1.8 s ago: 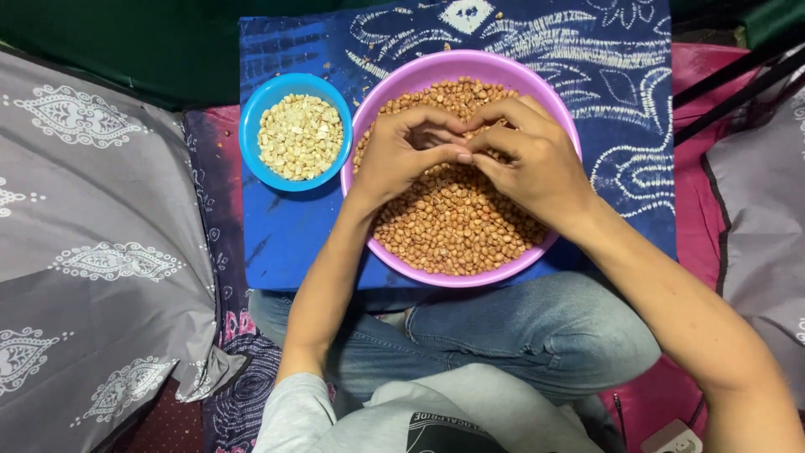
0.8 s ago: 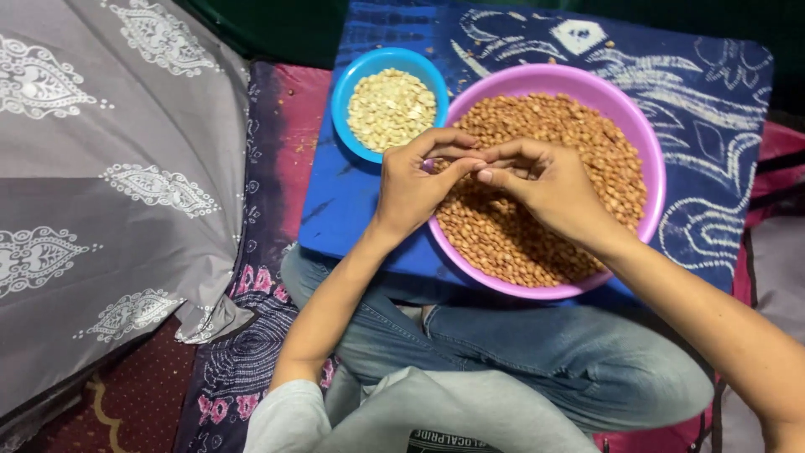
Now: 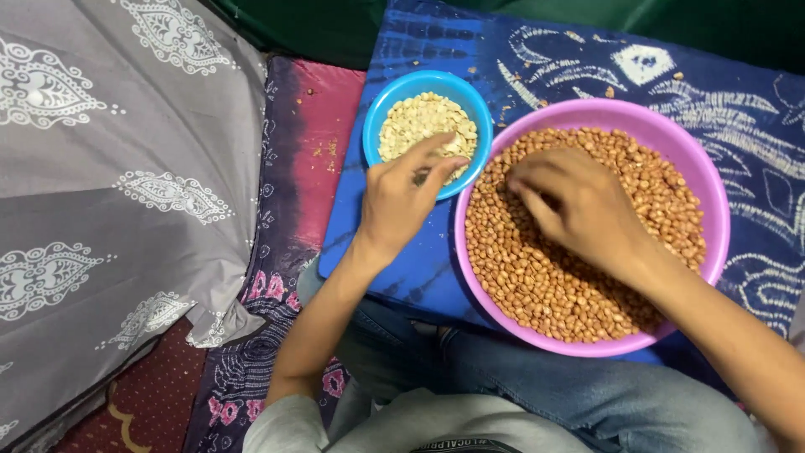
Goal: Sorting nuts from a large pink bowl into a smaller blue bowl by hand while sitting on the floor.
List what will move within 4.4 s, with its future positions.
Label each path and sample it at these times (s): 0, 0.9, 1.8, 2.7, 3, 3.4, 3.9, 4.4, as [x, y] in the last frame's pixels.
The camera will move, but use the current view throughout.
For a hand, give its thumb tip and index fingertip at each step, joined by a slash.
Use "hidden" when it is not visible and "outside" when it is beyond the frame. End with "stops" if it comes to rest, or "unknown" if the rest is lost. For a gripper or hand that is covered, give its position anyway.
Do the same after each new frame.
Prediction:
left hand: [457, 161]/[453, 131] [591, 201]/[595, 144] [601, 241]/[602, 166] [595, 195]/[607, 181] [596, 203]/[604, 200] [591, 168]/[614, 167] [582, 153]/[614, 146] [564, 182]/[587, 174]
right hand: [524, 185]/[516, 180] [653, 249]/[657, 182] [611, 229]/[596, 199] [624, 225]/[611, 193] [626, 217]/[610, 191] [644, 221]/[636, 179] [636, 231]/[620, 205] [609, 200]/[601, 165]

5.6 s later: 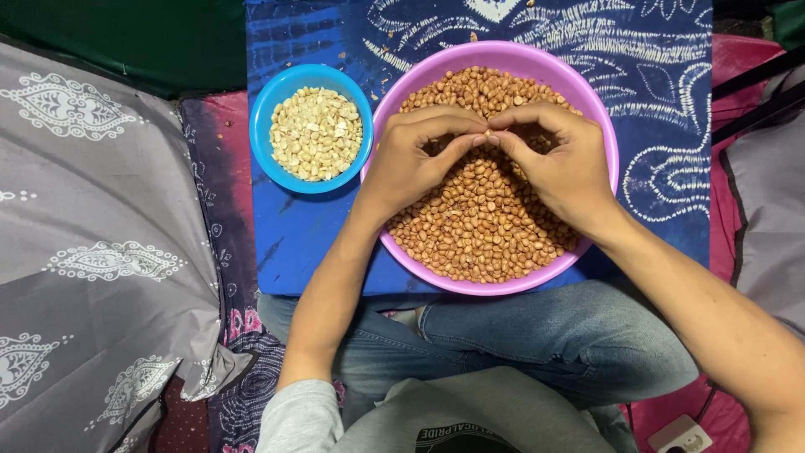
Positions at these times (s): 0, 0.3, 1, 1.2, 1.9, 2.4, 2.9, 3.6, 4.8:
right hand: [489, 136]/[491, 123] [491, 132]/[499, 115] [495, 134]/[511, 118] [493, 136]/[507, 120] [499, 130]/[511, 103] [498, 142]/[501, 124] [500, 137]/[502, 125] [492, 135]/[498, 123] [495, 146]/[501, 130]

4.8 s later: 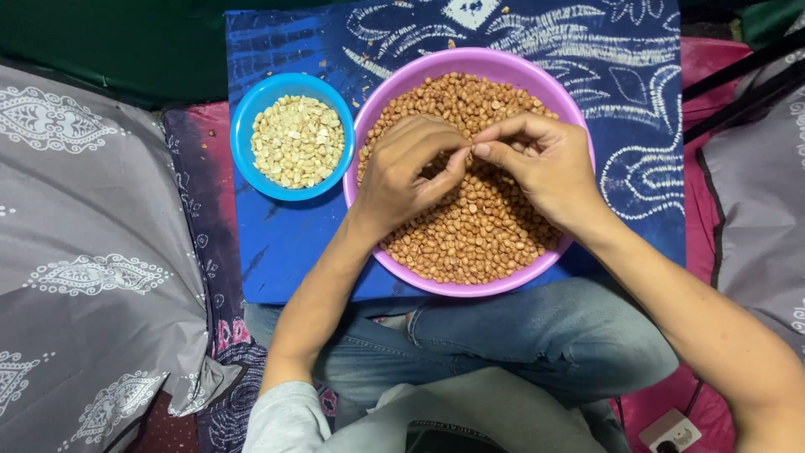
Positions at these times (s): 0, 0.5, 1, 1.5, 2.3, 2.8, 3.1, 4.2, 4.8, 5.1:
small peanut: [472, 146] [492, 154] [490, 167] [481, 157] [479, 150] [479, 148] [477, 151] [477, 146] [481, 143] [474, 148]
left hand: [466, 150]/[468, 145] [489, 170]/[488, 153] [485, 168]/[488, 165] [481, 163]/[480, 157] [474, 149]/[479, 123] [470, 148]/[475, 124] [469, 152]/[467, 126] [468, 151]/[478, 135] [474, 147]/[484, 128] [468, 145]/[469, 127]
right hand: [480, 151]/[485, 135] [504, 163]/[503, 138] [502, 168]/[500, 124] [486, 160]/[490, 111] [490, 152]/[494, 113] [488, 152]/[496, 116] [487, 157]/[487, 137] [480, 151]/[477, 135] [478, 148]/[474, 130] [481, 143]/[478, 131]

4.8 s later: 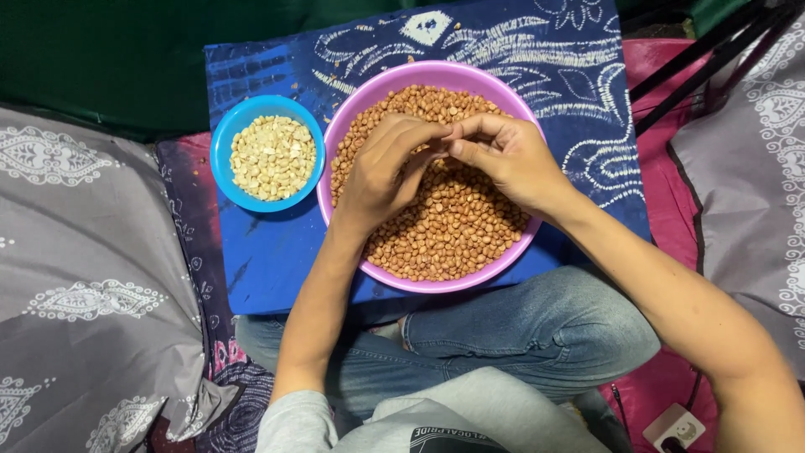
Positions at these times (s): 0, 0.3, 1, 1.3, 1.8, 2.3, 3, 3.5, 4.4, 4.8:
small peanut: [449, 142] [444, 148] [447, 148] [447, 145] [449, 149] [448, 151] [453, 159] [448, 150] [442, 147] [386, 177]
left hand: [443, 147]/[448, 127] [438, 146]/[435, 127] [441, 147]/[441, 136] [441, 145]/[444, 137] [443, 151]/[448, 136] [439, 163]/[444, 146] [449, 165]/[449, 157] [437, 150]/[445, 145] [428, 154]/[435, 148] [378, 176]/[386, 175]
right hand: [447, 148]/[443, 133] [451, 144]/[447, 133] [451, 143]/[445, 134] [449, 142]/[443, 134] [449, 151]/[447, 139] [457, 154]/[456, 136] [451, 164]/[451, 125] [459, 151]/[457, 111] [446, 147]/[452, 126] [383, 187]/[386, 165]

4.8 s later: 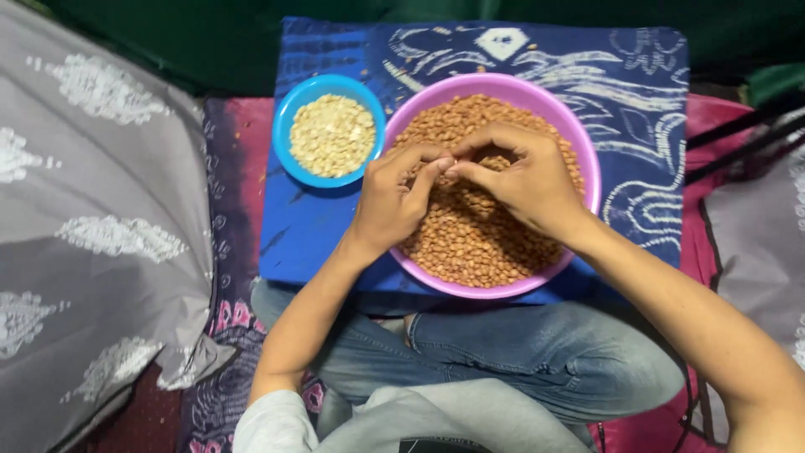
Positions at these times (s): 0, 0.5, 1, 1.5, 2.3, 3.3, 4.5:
left hand: [443, 161]/[452, 162] [315, 122]/[330, 129] [367, 159]/[379, 122] [407, 169]/[422, 131] [439, 203]/[449, 176] [486, 181]/[483, 137] [494, 188]/[501, 135]
right hand: [445, 172]/[454, 152] [368, 136]/[355, 131] [438, 118]/[426, 113] [458, 145]/[433, 141] [485, 208]/[467, 188] [498, 186]/[492, 176] [503, 180]/[492, 162]

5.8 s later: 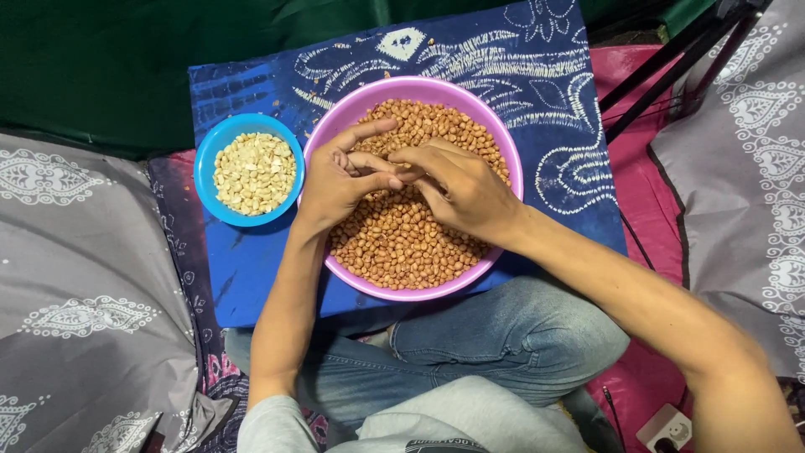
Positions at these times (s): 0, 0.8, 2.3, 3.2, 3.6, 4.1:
left hand: [402, 184]/[391, 121] [393, 166]/[394, 127] [393, 165]/[393, 130] [398, 170]/[391, 133] stops
right hand: [412, 174]/[392, 155] [403, 167]/[391, 138] [400, 168]/[394, 162] [406, 167]/[402, 172] [404, 167]/[397, 171] [401, 162]/[400, 158]

